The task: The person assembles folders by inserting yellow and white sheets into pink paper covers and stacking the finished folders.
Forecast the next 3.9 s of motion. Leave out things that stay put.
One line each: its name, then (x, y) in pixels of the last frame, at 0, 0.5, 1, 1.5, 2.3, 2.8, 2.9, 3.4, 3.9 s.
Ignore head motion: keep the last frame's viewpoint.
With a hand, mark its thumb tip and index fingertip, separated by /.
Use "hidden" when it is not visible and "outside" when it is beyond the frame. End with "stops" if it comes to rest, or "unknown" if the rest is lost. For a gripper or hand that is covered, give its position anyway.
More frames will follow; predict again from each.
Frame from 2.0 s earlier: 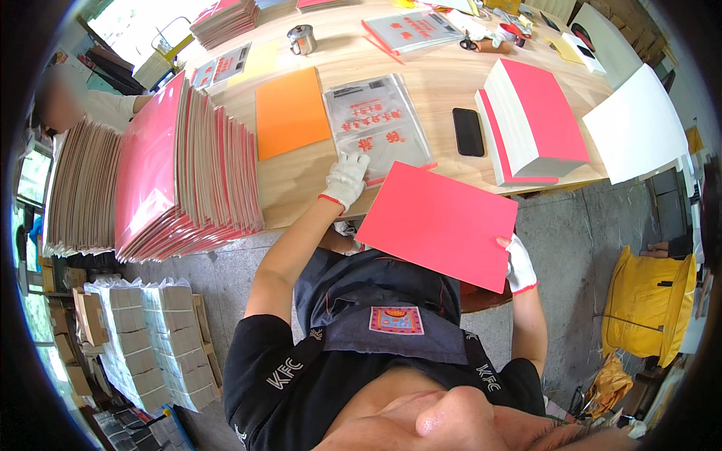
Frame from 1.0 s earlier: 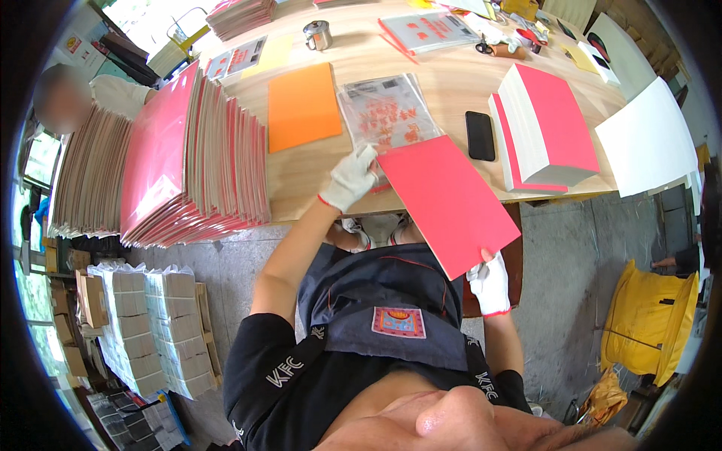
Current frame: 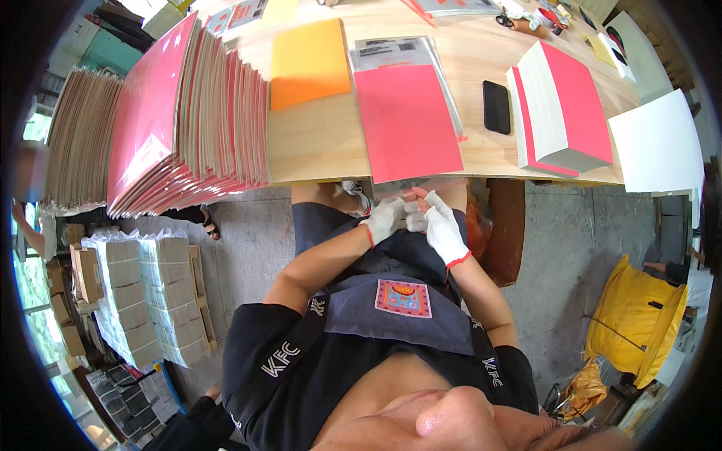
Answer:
pink-covered paper set: (407, 122) (410, 121) (401, 129) (400, 135) (141, 97) (139, 104) stops
clear printed plastic sleeve: (406, 115) (409, 118) (401, 129) (400, 135) (141, 97) (139, 104) stops
left hand: (405, 198)/(416, 197) (370, 190)/(376, 192) (363, 198)/(369, 187) (357, 184)/(354, 181) (92, 190)/(94, 167) (189, 234)/(175, 226) (261, 214)/(249, 203) (332, 95)/(328, 79) (289, 72)/(293, 71)
right hand: (426, 202)/(414, 192) (382, 195)/(387, 190) (504, 238)/(505, 232) (448, 184)/(452, 186) (234, 85)/(237, 94) (320, 197)/(313, 204) (352, 204)/(349, 211) (404, 208)/(401, 217) (574, 132)/(585, 129)

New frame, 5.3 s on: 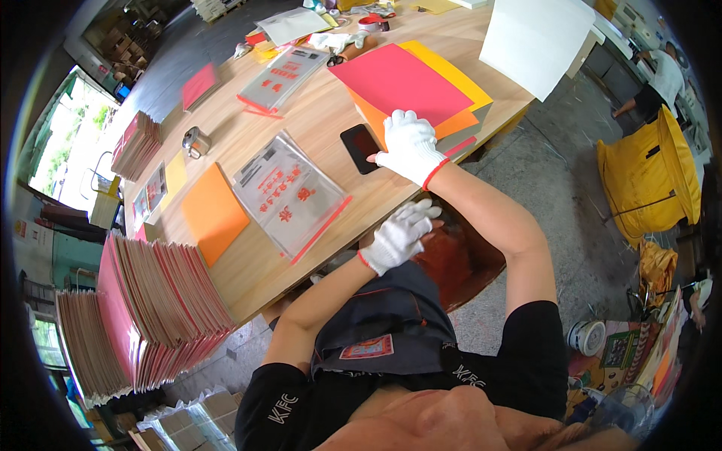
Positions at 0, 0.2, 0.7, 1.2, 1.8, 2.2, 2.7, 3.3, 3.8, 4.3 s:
pink-covered paper set: (400, 85) (403, 82) (411, 78) (407, 78) (414, 80) (418, 106) (380, 119) (316, 219) (382, 256) (366, 241)
orange-yellow paper sheet: (451, 123) (459, 120) (382, 106) (379, 107) (467, 111) (448, 160) (420, 194) hidden hidden hidden
left hand: (429, 236)/(436, 223) (396, 261)/(400, 251) (364, 284)/(367, 272) (351, 289)/(352, 278) (351, 290)/(353, 279) (345, 287)/(349, 277) (302, 244)/(294, 223) (278, 237)/(273, 229) (296, 242)/(292, 229) (282, 243)/(285, 233)
right hand: (385, 149)/(397, 128) (408, 131)/(413, 121) (426, 117)/(424, 107) (431, 115)/(431, 112) (434, 112)/(422, 90) (464, 148)/(478, 122) (451, 145)/(447, 128) (364, 205)/(367, 195) (444, 239)/(433, 225) (429, 247)/(423, 236)

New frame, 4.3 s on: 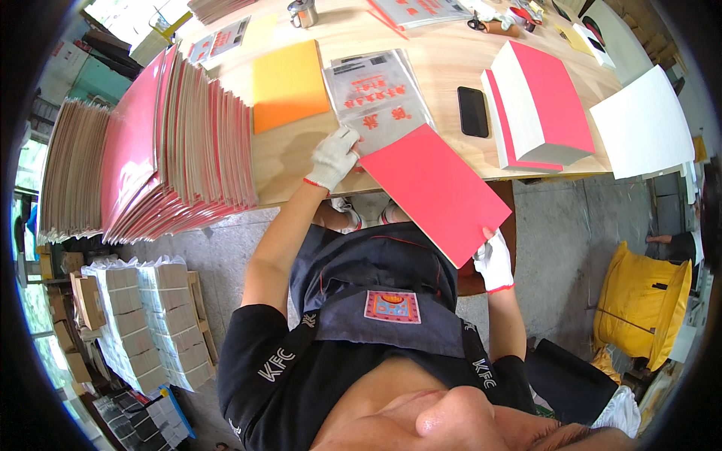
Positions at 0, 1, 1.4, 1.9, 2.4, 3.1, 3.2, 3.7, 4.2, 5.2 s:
pink-covered paper set: (435, 192) (432, 199) (394, 134) (398, 136) (391, 143) (386, 150) (388, 150) (153, 104) (130, 140) (130, 140)
clear printed plastic sleeve: (378, 104) (380, 115) (390, 129) (396, 136) (390, 142) (387, 150) (388, 150) (148, 107) (130, 140) (130, 140)
left hand: (352, 149)/(360, 141) (421, 168)/(415, 154) (398, 211)/(407, 206) (356, 201)/(361, 205) (349, 207)/(352, 198) (343, 198)/(342, 196) (345, 198)/(346, 190) (111, 219)/(106, 200) (137, 256)/(125, 247) (291, 102)/(291, 100)
right hand: (486, 230)/(484, 218) (472, 249)/(471, 235) (425, 207)/(413, 198) (367, 207)/(371, 204) (504, 236)/(504, 233) (447, 194)/(450, 187) (444, 194)/(442, 188) (262, 108)/(257, 114) (251, 179)/(255, 191) (544, 131)/(562, 129)

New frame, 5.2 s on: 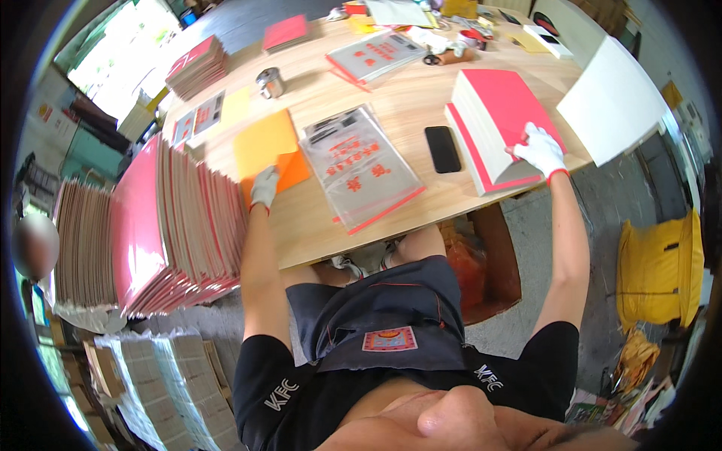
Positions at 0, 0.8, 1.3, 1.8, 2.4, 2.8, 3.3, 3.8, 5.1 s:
pink-covered paper set: (510, 107) (567, 94) (522, 112) (515, 108) (515, 108) (512, 110) (508, 132) (404, 169) (435, 247)
orange-yellow paper sheet: (272, 154) (525, 121) (547, 163) (564, 154) (503, 125) (558, 152) (551, 184) (495, 171) hidden
left hand: (281, 170)/(281, 168) (542, 156)/(538, 152) (495, 249)/(504, 241) (413, 273)/(421, 266) (387, 280)/(392, 272) (386, 281)/(391, 272) (396, 252)/(403, 243) (340, 173)/(326, 146) (351, 211)/(355, 203)
right hand: (516, 153)/(533, 145) (585, 143)/(586, 130) (481, 149)/(497, 141) (520, 150)/(522, 147) (522, 150)/(526, 151) (528, 150)/(522, 130) (578, 176)/(575, 173) (477, 188)/(483, 185) (498, 263)/(489, 248)

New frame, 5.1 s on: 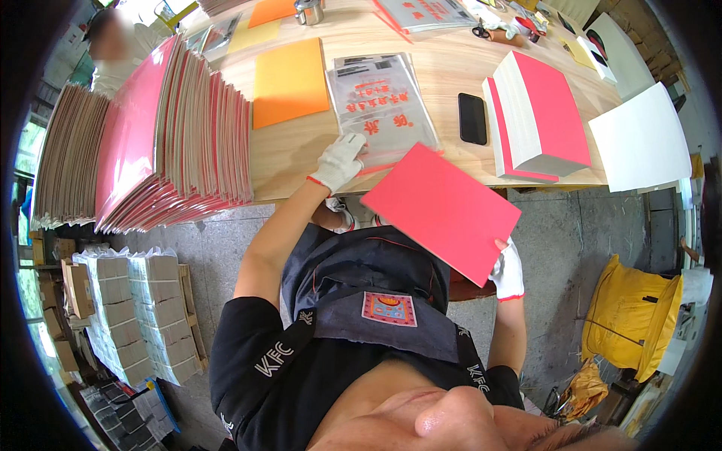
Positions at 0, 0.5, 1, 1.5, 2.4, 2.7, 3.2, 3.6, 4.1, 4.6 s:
pink-covered paper set: (442, 212) (439, 192) (427, 198) (389, 141) (398, 148) (380, 147) (375, 153) (320, 109) (130, 138) (132, 128)
clear printed plastic sleeve: (381, 113) (378, 105) (382, 111) (387, 132) (398, 149) (380, 147) (375, 153) (321, 108) (130, 138) (132, 128)
left hand: (359, 155)/(364, 147) (356, 144)/(371, 132) (414, 171)/(414, 158) (403, 222)/(404, 219) (350, 219)/(351, 215) (352, 217)/(353, 208) (333, 211)/(333, 204) (278, 221)/(267, 194) (95, 221)/(91, 201) (326, 154)/(320, 137)
right hand: (498, 245)/(492, 227) (479, 237)/(478, 224) (463, 254)/(465, 239) (422, 208)/(409, 198) (515, 242)/(520, 245) (442, 214)/(445, 202) (438, 185)/(440, 188) (386, 173)/(379, 178) (166, 143)/(192, 160) (391, 214)/(383, 220)

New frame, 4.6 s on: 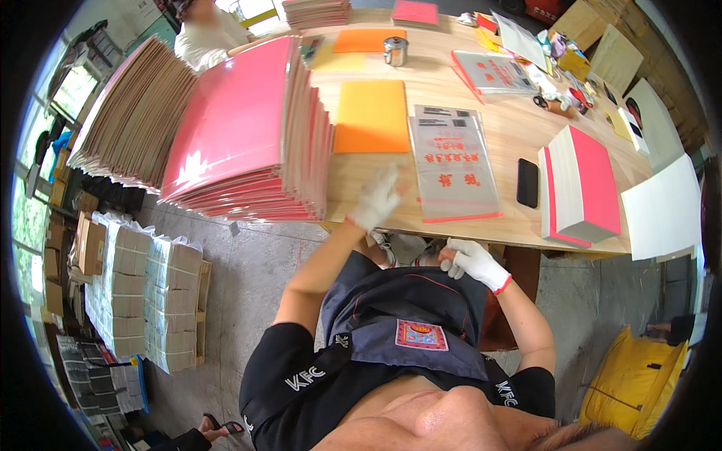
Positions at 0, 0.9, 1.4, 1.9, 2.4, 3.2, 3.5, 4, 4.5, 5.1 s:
pink-covered paper set: (597, 178) (612, 178) (649, 195) (617, 185) (607, 172) (603, 169) (608, 172) (593, 199) (531, 185) (523, 232)
orange-yellow paper sheet: (371, 116) (404, 89) (581, 171) (567, 170) (579, 173) (579, 168) (620, 228) (597, 253) (565, 219) hidden
left hand: (403, 191)/(400, 175) (394, 94)/(395, 93) (609, 206)/(606, 203) (527, 277)/(541, 272) (463, 273)/(474, 266) unknown
right hand: (454, 257)/(445, 261) (584, 210)/(595, 214) (639, 219)/(645, 210) (570, 204)/(575, 200) (587, 205)/(587, 198) (591, 208)/(590, 204) (595, 208)/(599, 188) (606, 246)/(599, 243) (540, 223)/(544, 214) (535, 260)/(531, 248)

